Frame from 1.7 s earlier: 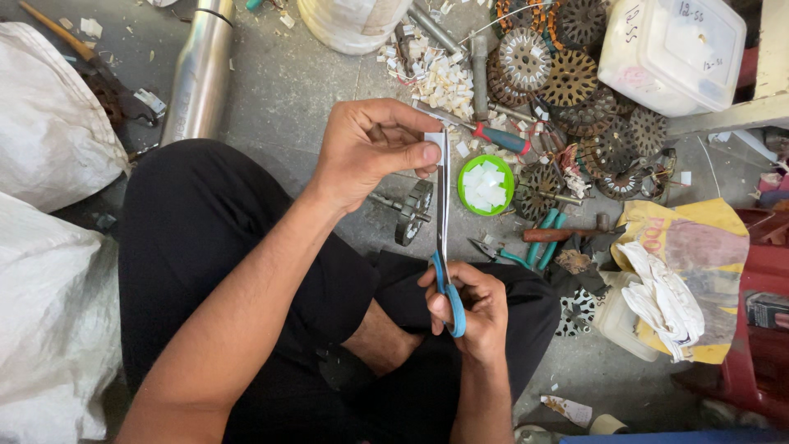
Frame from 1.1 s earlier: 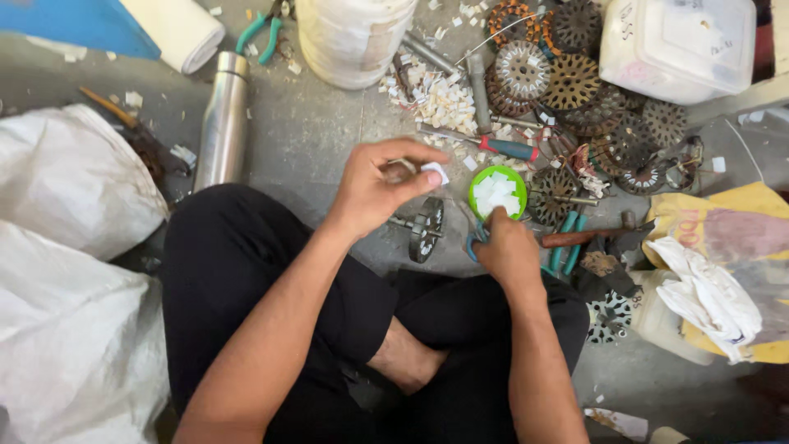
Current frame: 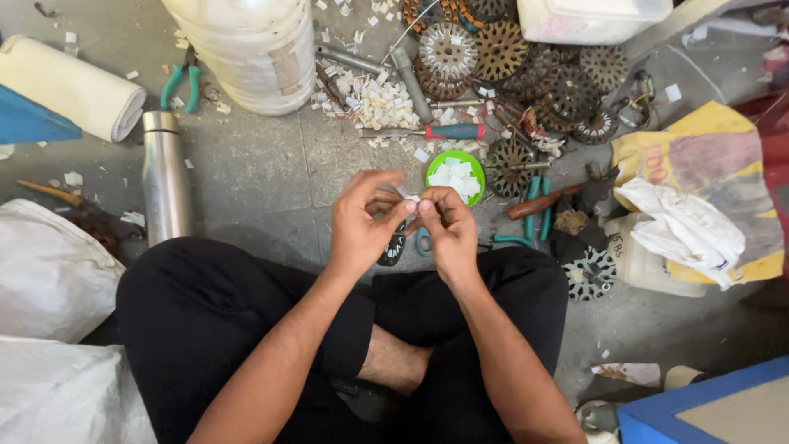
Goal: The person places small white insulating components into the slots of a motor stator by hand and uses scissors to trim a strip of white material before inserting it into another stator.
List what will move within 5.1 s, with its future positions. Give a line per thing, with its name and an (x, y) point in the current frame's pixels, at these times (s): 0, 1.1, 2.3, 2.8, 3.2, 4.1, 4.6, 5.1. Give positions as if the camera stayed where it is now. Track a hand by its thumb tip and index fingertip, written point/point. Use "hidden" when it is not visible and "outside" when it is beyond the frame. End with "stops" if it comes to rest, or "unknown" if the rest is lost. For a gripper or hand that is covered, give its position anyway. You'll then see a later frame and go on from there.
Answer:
motor stator with white inserts: (393, 244) (393, 244) (393, 244) (393, 244) (389, 232) (389, 222) (394, 222) (402, 222)
small white insulating strip: (411, 197) (413, 214) (417, 223) (419, 219) (394, 216) (387, 221) (393, 217) hidden
left hand: (410, 203)/(402, 184) (410, 214)/(412, 203) (406, 224)/(404, 219) (406, 229)/(406, 217) (384, 208)/(375, 210) (380, 213)/(376, 207) (383, 221)/(386, 207) (389, 220)/(396, 202)
right hand: (421, 203)/(419, 201) (421, 213)/(421, 210) (426, 220)/(429, 220) (424, 223)/(424, 209) (399, 225)/(401, 210) (396, 222)/(395, 216) (402, 224)/(401, 220) (415, 224)/(417, 219)

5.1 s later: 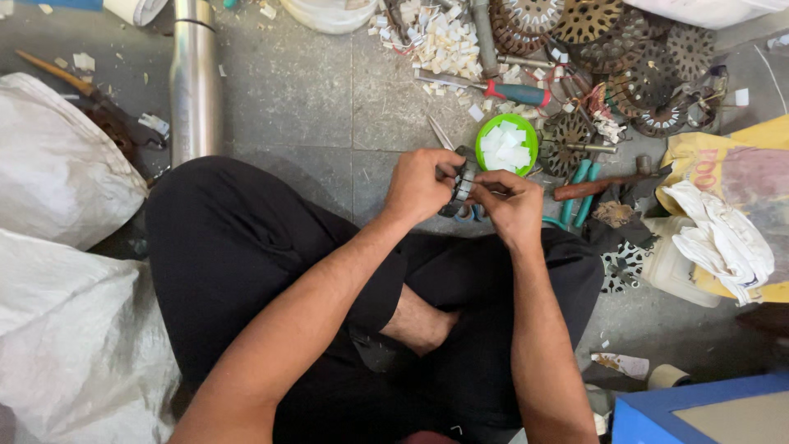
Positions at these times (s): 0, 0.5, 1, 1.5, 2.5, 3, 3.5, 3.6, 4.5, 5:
blue-handled scissors: (446, 144) (446, 144) (446, 144) (446, 144) (446, 144) (446, 144) (446, 144) (446, 144) (465, 169) (465, 223)
motor stator with white inserts: (460, 183) (460, 181) (456, 177) (451, 174) (444, 174) stops
small white insulating strip: hidden hidden hidden hidden (493, 169) (487, 169) (488, 185) (488, 184) (465, 136) (472, 140)
left hand: (448, 178)/(460, 160) (451, 180)/(457, 158) (450, 175)/(455, 151) (428, 160)/(441, 146) (484, 172)/(482, 162) (492, 174)/(485, 157) (485, 183)/(482, 176) (487, 181)/(480, 176) (471, 145)/(471, 125) (469, 145)/(467, 127)
right hand: (472, 187)/(475, 182) (472, 183)/(475, 177) (466, 181)/(469, 172) (518, 161)/(526, 148) (502, 175)/(507, 163) (494, 179)/(492, 168) (493, 187)/(499, 182) (493, 186)/(499, 182) (473, 196)/(486, 181) (484, 292)/(452, 267)

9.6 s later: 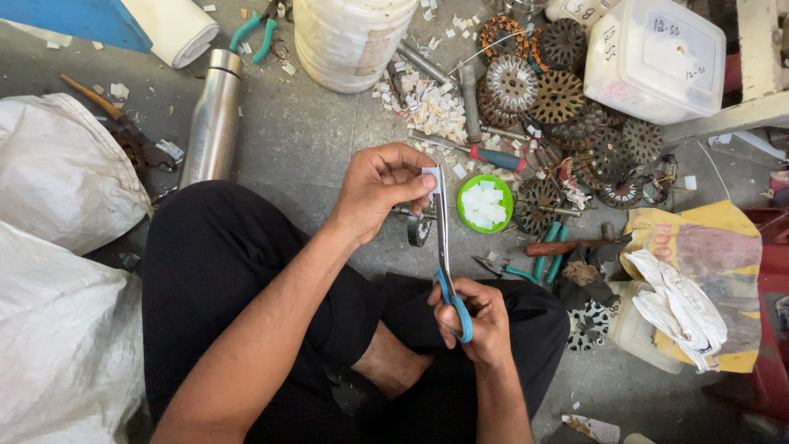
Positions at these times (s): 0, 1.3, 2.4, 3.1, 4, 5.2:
blue-handled scissors: (444, 261) (450, 226) (486, 216) stops
small white insulating strip: (430, 176) (452, 187) (457, 210) (452, 226) (456, 226) (470, 224)
left hand: (431, 181)/(431, 172) (445, 190)/(449, 181) (450, 204)/(448, 200) (452, 221)/(452, 222) (451, 228)/(452, 220) (467, 224)/(467, 216)
right hand: (443, 311)/(434, 301) (442, 247)/(453, 241) (465, 212)/(472, 204) (463, 222)/(469, 219) (464, 228)/(466, 224) (472, 228)/(478, 226)

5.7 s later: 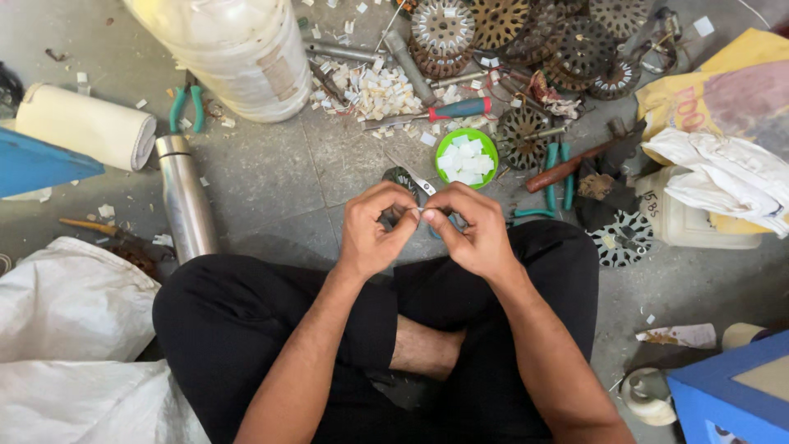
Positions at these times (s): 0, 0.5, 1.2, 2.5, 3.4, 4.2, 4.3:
motor stator with white inserts: (399, 191) (399, 191) (401, 202) (410, 204) (418, 205) (418, 198) (425, 199)
small white insulating strip: (420, 210) (424, 200) (400, 202) hidden hidden hidden hidden
left hand: (414, 211)/(410, 209) (416, 210)/(415, 201) (392, 202)/(387, 193) (399, 203)/(402, 189) (407, 206)/(409, 192) (400, 207)/(404, 186) (395, 199)/(392, 181)
right hand: (428, 213)/(432, 209) (427, 207)/(426, 191) (407, 200)/(405, 194) (420, 203)/(418, 198) (435, 208)/(433, 200) (424, 198)/(432, 179) (425, 205)/(436, 180)

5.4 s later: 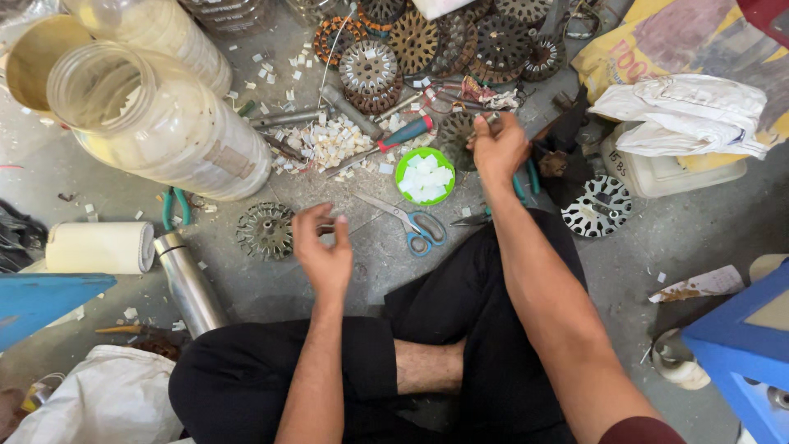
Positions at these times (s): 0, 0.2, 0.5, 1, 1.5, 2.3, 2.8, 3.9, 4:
bare dark motor stator: (464, 139) (421, 178) (393, 234) (365, 246) (373, 241) (380, 241) (379, 252) (384, 247) (385, 246)
left hand: (341, 221)/(328, 206) (388, 227)/(364, 193) (387, 244)/(372, 235) (366, 229)/(353, 238) (356, 233)/(353, 237) (374, 240)/(354, 226) (382, 241)/(367, 233) (371, 238)/(366, 249) (371, 236)/(369, 247)
right hand: (478, 119)/(481, 123) (436, 142)/(435, 151) (378, 190)/(373, 199) (374, 227)/(365, 213) (388, 191)/(391, 187) (398, 198)/(394, 179) (374, 212)/(372, 206) (430, 187)/(427, 178) (425, 191)/(425, 178)

